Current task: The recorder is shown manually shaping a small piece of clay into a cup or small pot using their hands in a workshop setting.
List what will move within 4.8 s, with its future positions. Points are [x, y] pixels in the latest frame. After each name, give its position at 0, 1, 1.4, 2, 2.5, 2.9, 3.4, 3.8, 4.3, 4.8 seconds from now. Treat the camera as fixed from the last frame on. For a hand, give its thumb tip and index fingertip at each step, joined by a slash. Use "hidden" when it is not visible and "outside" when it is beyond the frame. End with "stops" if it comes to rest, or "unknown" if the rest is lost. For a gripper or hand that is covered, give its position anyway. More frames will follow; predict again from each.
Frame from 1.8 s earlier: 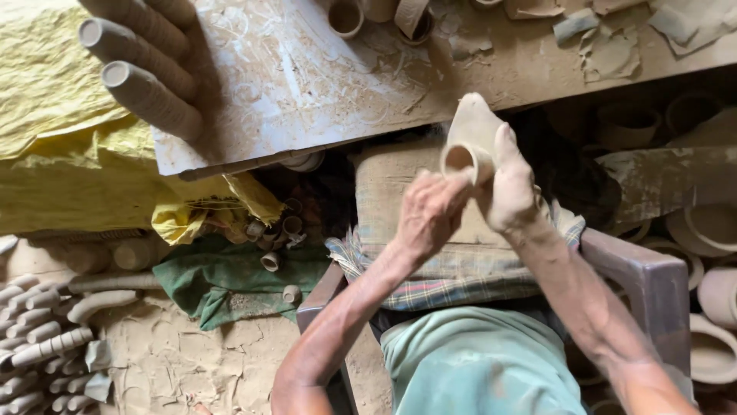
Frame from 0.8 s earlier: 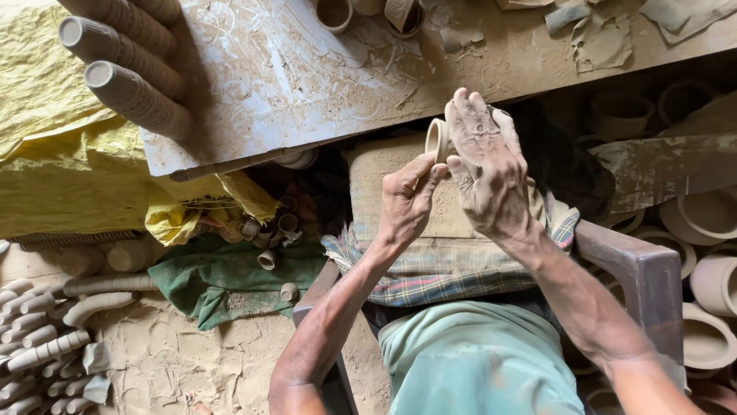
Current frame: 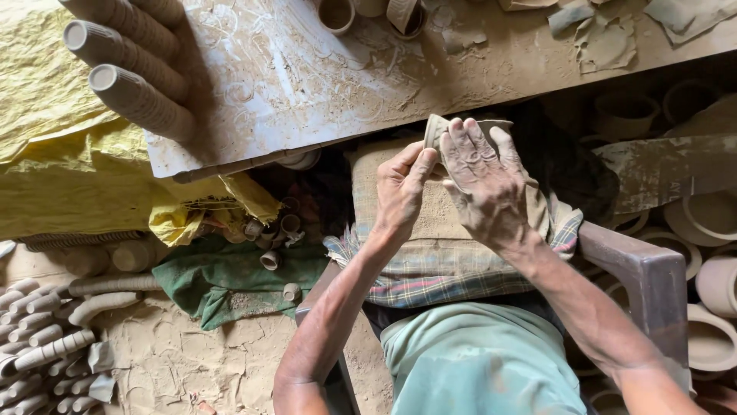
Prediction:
small clay cup: [438, 134] [424, 128] [436, 132] [449, 119] [460, 137] [444, 155] [430, 159] [429, 163] [432, 169] [431, 162]
dusty piece of sandpaper: [491, 129] [475, 132] [459, 126] [479, 145] [496, 153] [493, 155] [473, 152] [476, 142] [481, 146] [467, 153]
left hand: [434, 154]/[445, 143] [427, 147]/[430, 132] [427, 146]/[435, 134] [442, 160]/[451, 145] [437, 138]/[447, 142] [419, 137]/[454, 135] [404, 131]/[452, 148] [407, 132]/[443, 149] [423, 138]/[448, 149] [417, 136]/[441, 145]
right hand: [452, 173]/[450, 126] [438, 172]/[440, 127] [458, 156]/[461, 111] [507, 118]/[466, 113] [531, 133]/[489, 122] [533, 143]/[493, 131] [470, 203]/[459, 161] [450, 197]/[434, 167] [454, 189]/[435, 173] [439, 196]/[431, 185]

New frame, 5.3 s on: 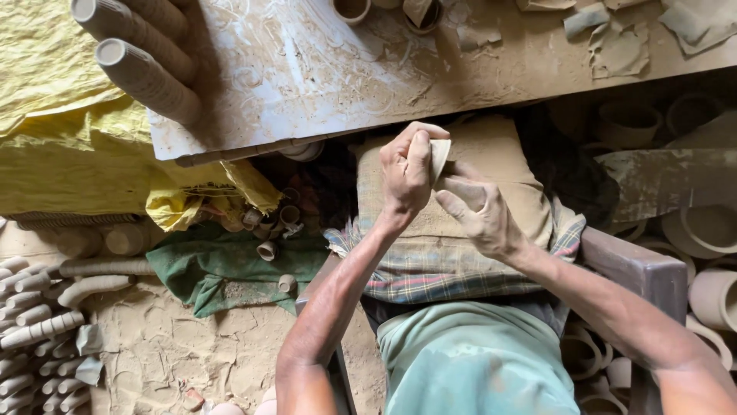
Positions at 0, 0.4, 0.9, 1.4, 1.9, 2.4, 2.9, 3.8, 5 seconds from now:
small clay cup: [436, 156] [438, 156] [440, 157] [439, 159] [454, 154] [445, 160] [450, 161] [451, 170] [453, 160]
dusty piece of sandpaper: [458, 182] [463, 183] [468, 147] [468, 156] [469, 184] [461, 195] [465, 198] [461, 189] [464, 203]
left hand: [421, 130]/[441, 133] [422, 136]/[443, 133] [433, 124]/[448, 138] [428, 134]/[448, 142] [443, 141]/[454, 135] [437, 141]/[450, 144] [440, 143]/[449, 138] [444, 143]/[455, 155] [451, 143]/[461, 149]
right hand: [441, 189]/[428, 186] [442, 188]/[427, 181] [435, 184]/[433, 172] [443, 187]/[441, 191] [450, 187]/[441, 182] [465, 198]/[463, 209] [451, 190]/[429, 193] [446, 210]/[439, 203] [446, 211]/[441, 205]

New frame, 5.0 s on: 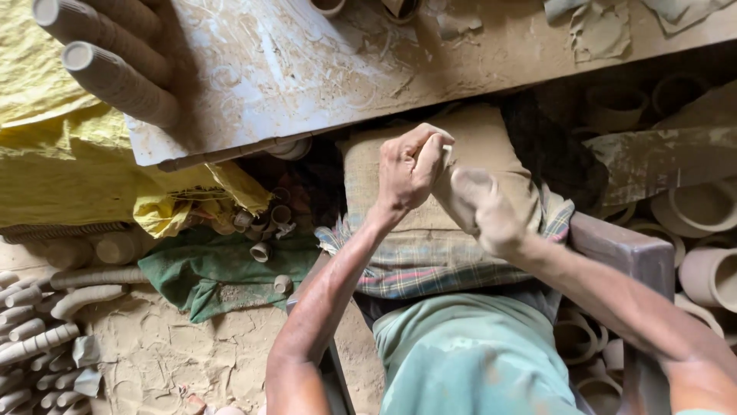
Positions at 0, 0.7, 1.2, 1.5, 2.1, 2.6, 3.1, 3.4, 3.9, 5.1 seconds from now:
small clay cup: [443, 153] [425, 152] [411, 152] [424, 152] [430, 149] [430, 148] [437, 167] [434, 159] [422, 151] [425, 156]
dusty piece of sandpaper: [456, 196] [458, 195] [467, 132] [439, 173] [467, 138] [446, 161] [459, 200] [447, 183] [444, 183] [449, 190]
left hand: [440, 137]/[451, 142] [439, 137]/[429, 137] [395, 119]/[426, 129] [412, 125]/[431, 133] [420, 121]/[436, 135] [420, 130]/[431, 129] [424, 140]/[436, 137] [425, 135]/[443, 143] [413, 129]/[429, 137] [413, 127]/[430, 132]
right hand: [439, 205]/[433, 199] [465, 172]/[444, 166] [444, 172]/[424, 155] [420, 198]/[413, 183] [426, 184]/[420, 172] [426, 175]/[422, 171] [432, 206]/[420, 194] [443, 188]/[425, 176] [430, 197]/[417, 185] [437, 188]/[421, 180]

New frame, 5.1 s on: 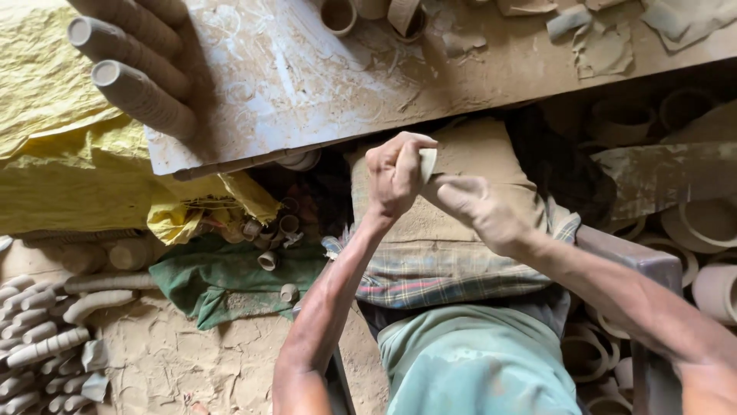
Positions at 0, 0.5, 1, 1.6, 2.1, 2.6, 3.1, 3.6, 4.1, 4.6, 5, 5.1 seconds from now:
small clay cup: [425, 163] [426, 166] [439, 161] [418, 158] [401, 155] [420, 151] [419, 149] [425, 151] [394, 154] [410, 155] [417, 158] [411, 153]
dusty piece of sandpaper: [449, 196] [459, 147] [449, 181] [458, 190] [458, 130] [435, 168] [446, 148] [443, 161] [453, 138] [424, 177] [440, 196] [433, 195]
left hand: [412, 135]/[430, 139] [420, 137]/[435, 145] [431, 145]/[443, 151] [419, 137]/[416, 131] [384, 121]/[414, 129] [408, 134]/[425, 133] [407, 128]/[427, 135] [410, 130]/[426, 133] [375, 123]/[406, 131] [398, 136]/[418, 138] stops
right hand: [437, 194]/[422, 186] [432, 187]/[428, 184] [433, 215]/[426, 197] [470, 171]/[448, 166] [435, 167]/[416, 154] [418, 194]/[414, 184] [420, 183]/[407, 169] [417, 193]/[409, 176] [438, 186]/[417, 166] [415, 198]/[404, 185] [420, 203]/[417, 201] [424, 202]/[415, 198]

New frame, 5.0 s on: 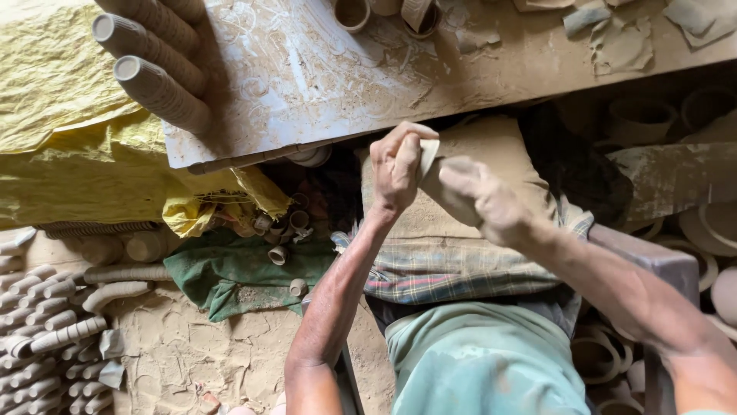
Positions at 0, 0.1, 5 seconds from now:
left hand: [412, 132]/[431, 135] [411, 130]/[430, 137] [475, 105]/[479, 97]

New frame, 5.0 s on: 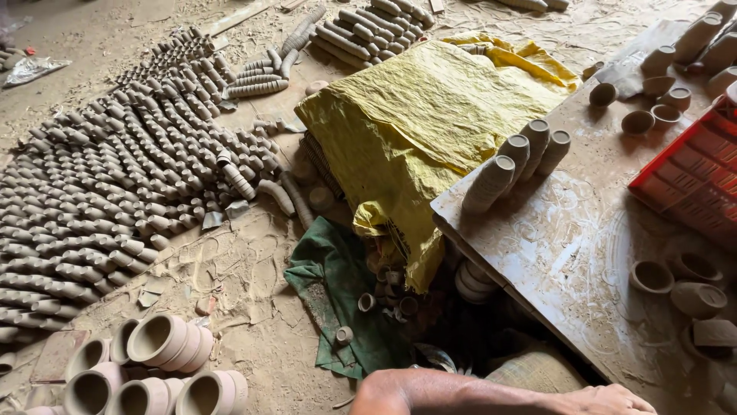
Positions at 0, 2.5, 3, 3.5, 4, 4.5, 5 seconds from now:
left hand: [653, 414]/outside outside outside outside outside outside outside

